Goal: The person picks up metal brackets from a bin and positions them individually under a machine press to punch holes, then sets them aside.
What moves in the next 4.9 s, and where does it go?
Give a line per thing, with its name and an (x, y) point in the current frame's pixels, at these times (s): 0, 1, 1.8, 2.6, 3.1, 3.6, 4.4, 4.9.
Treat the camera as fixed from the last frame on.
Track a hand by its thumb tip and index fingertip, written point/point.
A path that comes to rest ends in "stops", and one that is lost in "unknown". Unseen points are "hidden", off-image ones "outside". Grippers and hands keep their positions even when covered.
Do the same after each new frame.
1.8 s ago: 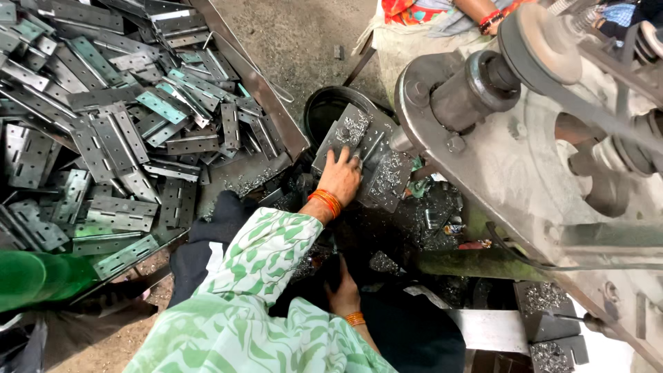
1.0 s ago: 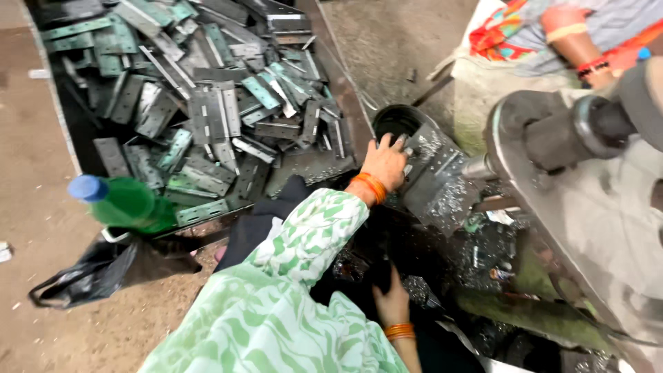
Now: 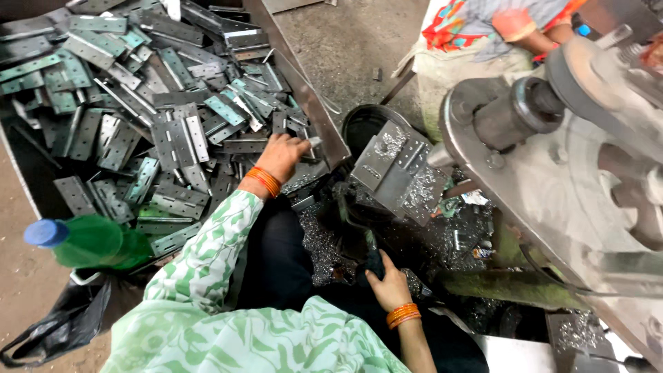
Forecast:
steel hinge with holes: (411, 159) (411, 159) (419, 147) (418, 148) (416, 146) (419, 141) hidden hidden
steel hinge with holes: (301, 171) (398, 199) (395, 182) (398, 180) (397, 179) (400, 171) (402, 164) (404, 160)
press lever with black grip: (374, 264) (371, 264) (366, 270) (363, 273) (365, 270) (372, 267) (364, 271) (371, 263)
left hand: (291, 156)/(309, 144) (380, 215)/(387, 198) (388, 204)/(383, 196) (387, 205)/(385, 197) (387, 206)/(384, 199) (384, 194)/(384, 188) (388, 179)/(389, 174) (391, 182)/(390, 173)
right hand: (367, 273)/(382, 249) (363, 276)/(379, 253) (357, 284)/(373, 256) (356, 288)/(371, 261) (356, 287)/(374, 258) (366, 282)/(380, 258) (359, 288)/(374, 259) (367, 281)/(380, 257)

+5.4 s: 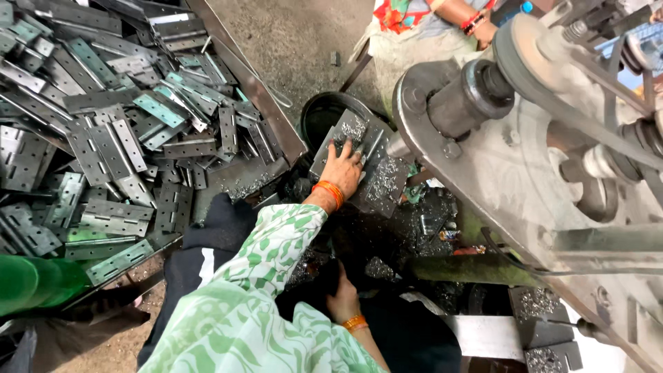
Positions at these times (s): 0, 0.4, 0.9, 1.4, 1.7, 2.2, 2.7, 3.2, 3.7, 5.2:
steel hinge with holes: (370, 150) (360, 174) (357, 181) (350, 206) (378, 203) (356, 181) (360, 171) (360, 164) (362, 161) (372, 147)
press lever with black grip: (331, 275) (347, 265) (345, 269) (349, 261) (345, 256) (345, 256) (330, 278) (328, 279) (335, 276) (347, 259)
left hand: (356, 172)/(357, 162) (342, 209)/(342, 197) (338, 204)/(343, 187) (341, 215)/(350, 200) (359, 191)/(364, 181) (343, 206)/(346, 187) (346, 191)/(349, 179) (348, 183)/(348, 176) (351, 176)/(351, 169) (196, 192)/(184, 179)
right hand: (328, 291)/(342, 256) (342, 276)/(353, 247) (339, 278)/(351, 251) (344, 261)/(361, 239) (388, 218)/(399, 203) (356, 221)/(362, 201) (322, 288)/(341, 260) (322, 290)/(338, 261) (332, 289)/(345, 260) (341, 266)/(353, 243)

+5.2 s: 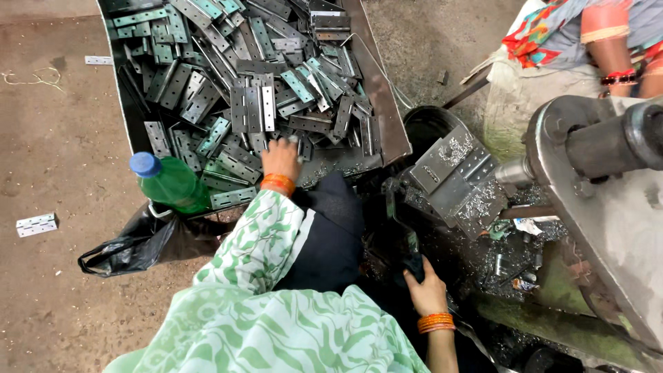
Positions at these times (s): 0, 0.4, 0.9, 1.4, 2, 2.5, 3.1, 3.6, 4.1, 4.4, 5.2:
steel hinge with holes: (471, 172) (471, 172) (471, 172) (471, 172) (471, 172) (471, 172) (470, 161) (463, 165) (464, 157) (466, 161) hidden
steel hinge with holes: hidden hidden (306, 151) (318, 189) (332, 205) (466, 213) (454, 198) (448, 195) (451, 186) (454, 190) (461, 182)
press lever with black grip: (414, 266) (416, 265) (407, 269) (408, 272) (411, 270) (407, 271) (405, 271) (389, 279) (397, 271) (381, 284) (399, 272)
left hand: (298, 161)/(293, 147) (285, 173)/(282, 153) (307, 159)/(290, 131) (301, 189)/(300, 167) (314, 206)/(314, 182) (440, 206)/(439, 177) (426, 221)/(427, 207) (423, 212)/(425, 201) (426, 205)/(432, 194) (429, 202)/(433, 192) (436, 198)/(438, 186)
right hand: (405, 271)/(422, 255) (407, 269)/(423, 253) (400, 275)/(415, 257) (401, 277)/(413, 263) (404, 277)/(418, 260) (399, 279)/(416, 261) (397, 281)/(415, 262) (379, 291)/(400, 271) (388, 285)/(408, 265) (367, 285)/(393, 265) (392, 281)/(412, 259)

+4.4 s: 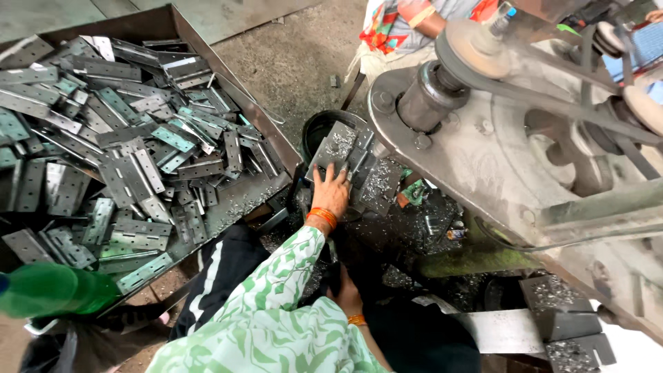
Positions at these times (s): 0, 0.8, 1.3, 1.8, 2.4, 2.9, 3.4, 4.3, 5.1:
steel hinge with holes: (355, 168) (359, 159) (359, 159) (363, 152) (365, 150) (360, 149) (348, 192) (374, 195) (352, 173)
press lever with black grip: (335, 278) (344, 259) (337, 276) (339, 270) (340, 271) (344, 261) (344, 256) (348, 255) (340, 263)
left hand: (344, 187)/(345, 177) (349, 181)/(348, 170) (348, 182)/(348, 172) (352, 175)/(353, 165) (353, 173)/(355, 162) (352, 175)/(350, 167) (336, 219)/(337, 209) (339, 187)/(337, 171) (347, 192)/(347, 182)
right hand: (323, 284)/(340, 256) (341, 270)/(352, 243) (330, 285)/(344, 260) (336, 277)/(348, 252) (335, 279)/(350, 253) (340, 274)/(352, 250) (341, 266)/(352, 244) (388, 205)/(394, 196) (335, 274)/(351, 247)

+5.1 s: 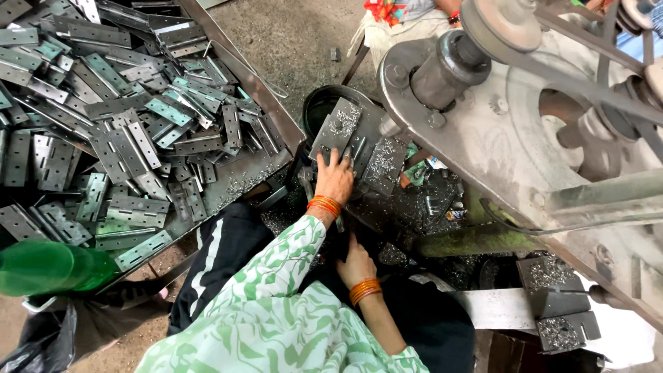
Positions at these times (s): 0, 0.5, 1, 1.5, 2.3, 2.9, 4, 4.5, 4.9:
steel hinge with holes: (354, 155) (357, 150) (360, 145) (362, 145) (362, 137) (364, 132) stops
steel hinge with holes: (133, 145) (133, 145) (133, 145) (133, 145) (133, 145) (133, 145) (133, 145) (136, 133) (120, 165)
left hand: (349, 175)/(349, 164) (349, 169)/(350, 160) (352, 162)/(352, 155) (350, 164)/(352, 157) (350, 161)/(351, 151) (354, 157)/(352, 149) (279, 156)/(274, 139) (167, 158)/(157, 145) (142, 184)/(120, 176)

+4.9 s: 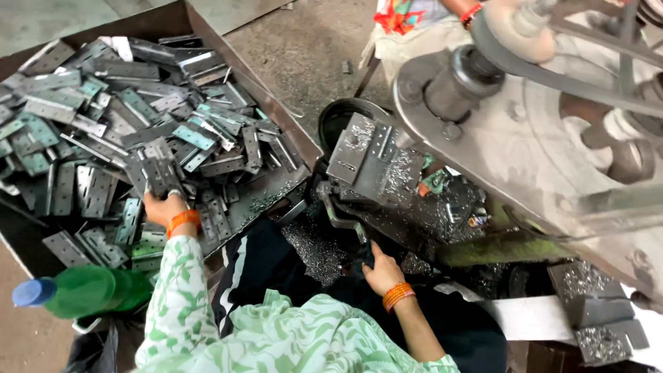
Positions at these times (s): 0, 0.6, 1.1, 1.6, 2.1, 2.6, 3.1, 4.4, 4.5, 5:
steel hinge with holes: (382, 143) (382, 143) (405, 144) (403, 136) hidden hidden hidden hidden hidden hidden
steel hinge with holes: (155, 170) (391, 178) (391, 176) (392, 164) (394, 160) (397, 155) (397, 154) (390, 193) (388, 202) (404, 197)
press lever with black grip: (367, 255) (377, 258) (376, 259) (367, 268) (360, 277) (360, 272) (370, 262) (378, 255) stops
left hand: (174, 189)/(154, 180) (387, 213)/(389, 190) (380, 196)/(378, 187) (376, 192)/(377, 182) (381, 183)/(380, 176) (383, 172)/(384, 166) (383, 176)/(385, 165) (376, 211)/(377, 204) (380, 212)/(383, 206) (377, 188)/(375, 171)
right hand: (363, 266)/(374, 240) (373, 270)/(385, 243) (372, 271)/(385, 244) (359, 279)/(376, 248) (349, 282)/(367, 256) (354, 285)/(369, 256) (365, 275)/(378, 248) (370, 264)/(384, 244) (372, 257)/(385, 237) (419, 207)/(427, 198)

